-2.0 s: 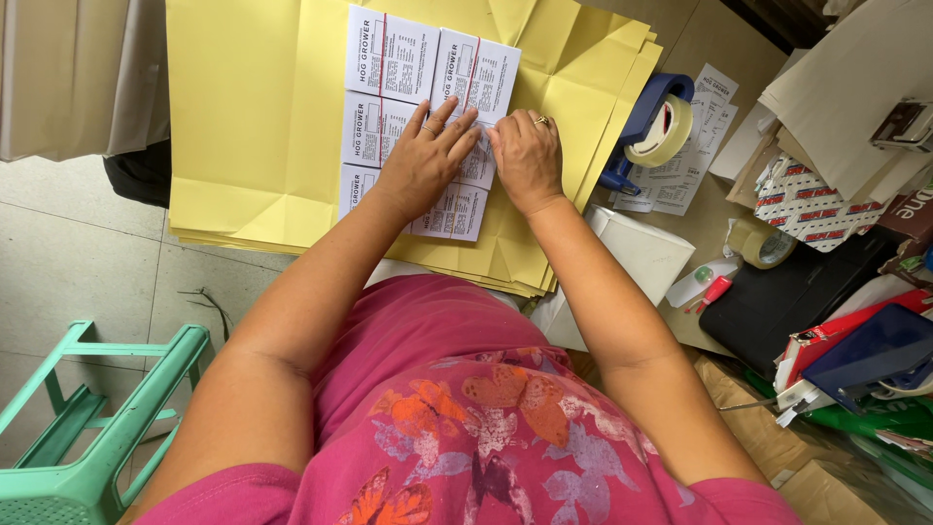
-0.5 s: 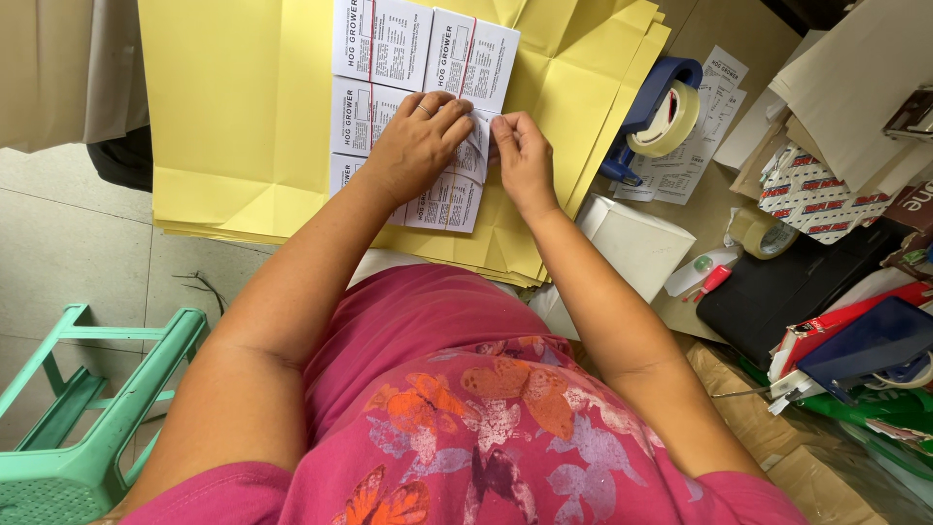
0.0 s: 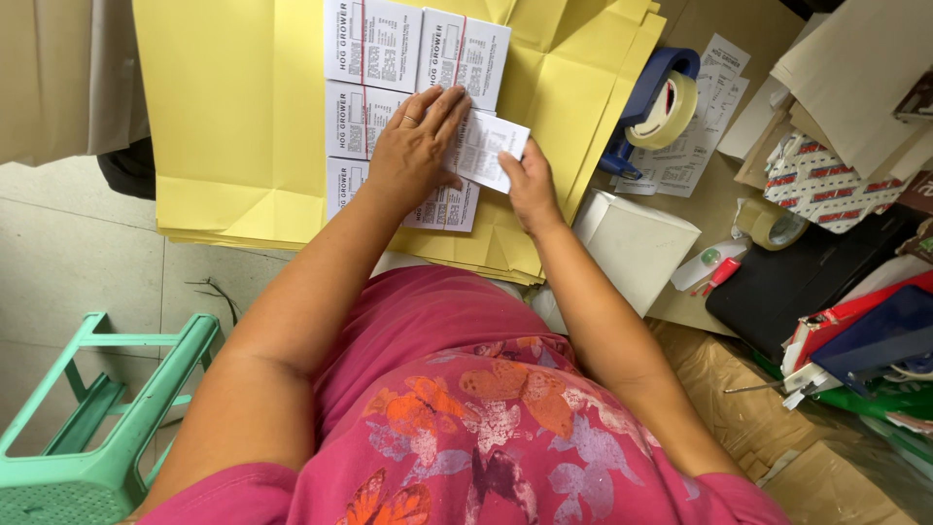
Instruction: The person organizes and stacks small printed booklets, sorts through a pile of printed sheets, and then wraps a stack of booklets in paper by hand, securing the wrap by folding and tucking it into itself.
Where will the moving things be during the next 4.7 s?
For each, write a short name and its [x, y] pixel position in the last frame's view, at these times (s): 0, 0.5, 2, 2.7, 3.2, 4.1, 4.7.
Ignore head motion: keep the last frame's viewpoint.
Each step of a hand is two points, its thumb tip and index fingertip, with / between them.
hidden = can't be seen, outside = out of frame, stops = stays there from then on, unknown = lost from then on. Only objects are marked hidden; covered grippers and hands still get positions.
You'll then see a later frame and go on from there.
yellow and white wrapping paper sheet: [386, 124] [386, 124] [369, 122] [357, 108] [343, 86] [406, 88] [416, 92]
loose white printed sheet: [487, 149] [684, 194] [652, 169] stops
left hand: [459, 190]/[467, 98] [462, 178]/[453, 115] [428, 133]/[406, 136] [393, 106]/[366, 103] [205, 69]/[134, 28] [426, 135]/[424, 141] [441, 141]/[433, 138]
right hand: [503, 153]/[506, 136] [702, 214]/[701, 221] [420, 186]/[425, 196] [444, 188]/[453, 97] [458, 168]/[467, 97] [428, 190]/[447, 98] [465, 175]/[470, 110]

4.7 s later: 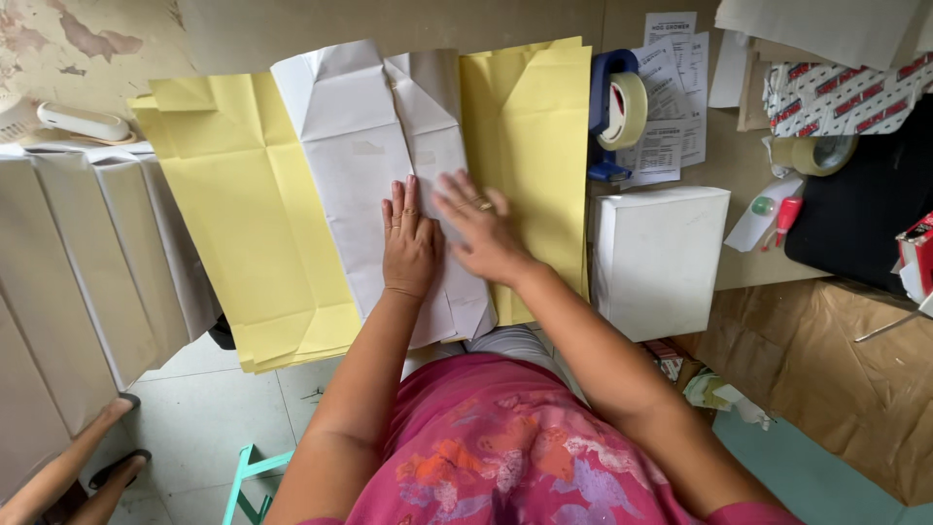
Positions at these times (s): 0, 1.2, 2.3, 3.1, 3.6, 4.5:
yellow and white wrapping paper sheet: [397, 197] [397, 202] [395, 195] [399, 232] [405, 236] [401, 243]
left hand: [436, 222]/[429, 222] [431, 231]/[432, 248] [373, 176]/[319, 173] [361, 160]/[351, 162] [359, 164]/[337, 160] [376, 165]/[340, 106]
right hand: [465, 242]/[445, 191] [585, 179]/[586, 188] [455, 162]/[470, 121] [420, 153]/[428, 151] [406, 128]/[409, 127] [396, 151]/[409, 148]

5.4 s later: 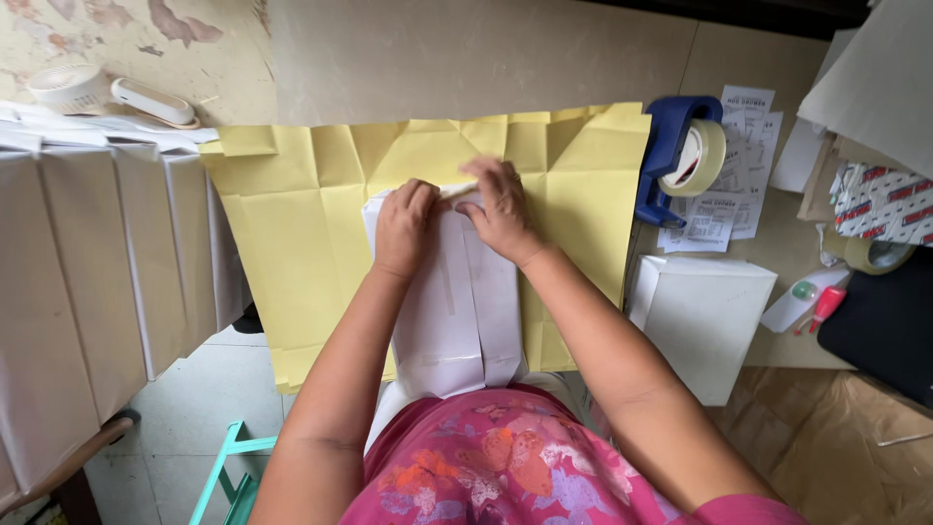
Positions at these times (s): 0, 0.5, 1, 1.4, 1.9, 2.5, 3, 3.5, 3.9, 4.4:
yellow and white wrapping paper sheet: [452, 289] [456, 288] [465, 288] [461, 291] [451, 293] [449, 289] [451, 301] [465, 351] [463, 365] [459, 378]
stack of banded printed booklets: hidden hidden hidden hidden hidden hidden hidden [461, 349] [458, 364] [453, 372]
left hand: [445, 198]/[432, 202] [457, 229]/[447, 207] [462, 226]/[451, 204] [458, 230]/[449, 209] [449, 230]/[456, 208] [427, 265]/[373, 233] [395, 301]/[383, 283] [363, 312]/[369, 294] [394, 433]/[365, 302] [398, 423]/[370, 346]
right hand: [454, 198]/[465, 175] [597, 235]/[600, 233] [693, 252]/[677, 271] [608, 246]/[602, 256] [460, 205]/[463, 229] [500, 278]/[531, 272] [498, 307]/[519, 289] [536, 312]/[515, 317] [554, 358]/[559, 294] [517, 383]/[535, 308]

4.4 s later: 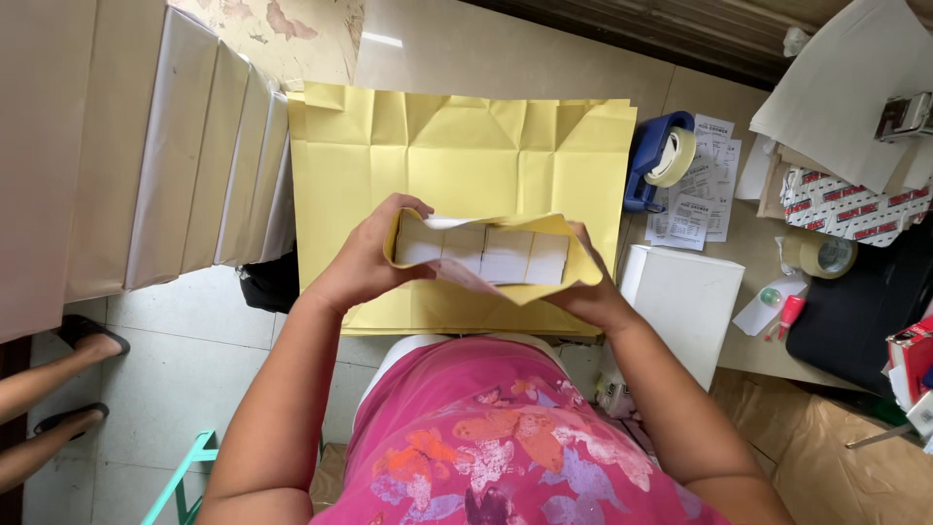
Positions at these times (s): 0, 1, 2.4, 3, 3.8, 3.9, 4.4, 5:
yellow and white wrapping paper sheet: [488, 258] [491, 262] [468, 259] [474, 240] [470, 229] [470, 227] [469, 244] [474, 245]
stack of banded printed booklets: [484, 252] hidden [482, 282] [493, 200] hidden hidden hidden hidden
left hand: [439, 277]/[426, 211] [584, 239]/[592, 251] [381, 243]/[397, 244] [413, 160]/[418, 164] [442, 180]/[429, 167] [448, 182]/[438, 169] [453, 175]/[451, 176] [458, 156]/[462, 151]
right hand: [532, 279]/[550, 216] [407, 314]/[416, 284] [572, 317]/[565, 315] [558, 193]/[559, 199] [506, 201]/[513, 182] [502, 204]/[510, 187] [507, 184]/[514, 193] [497, 176]/[505, 179]

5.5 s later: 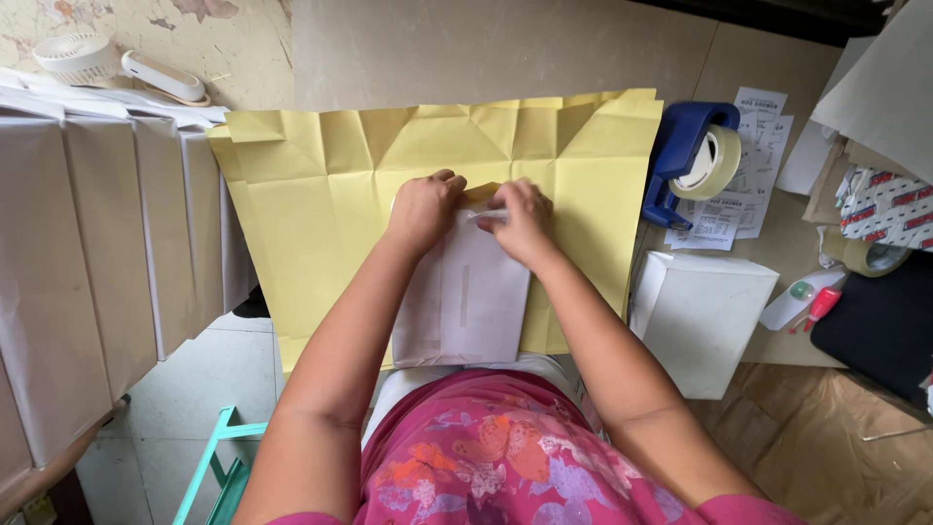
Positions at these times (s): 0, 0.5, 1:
left hand: [459, 199]/[451, 203] [470, 209]/[453, 214] [463, 213]/[454, 223]
right hand: [479, 224]/[497, 202] [511, 219]/[509, 207] [700, 221]/[693, 224]

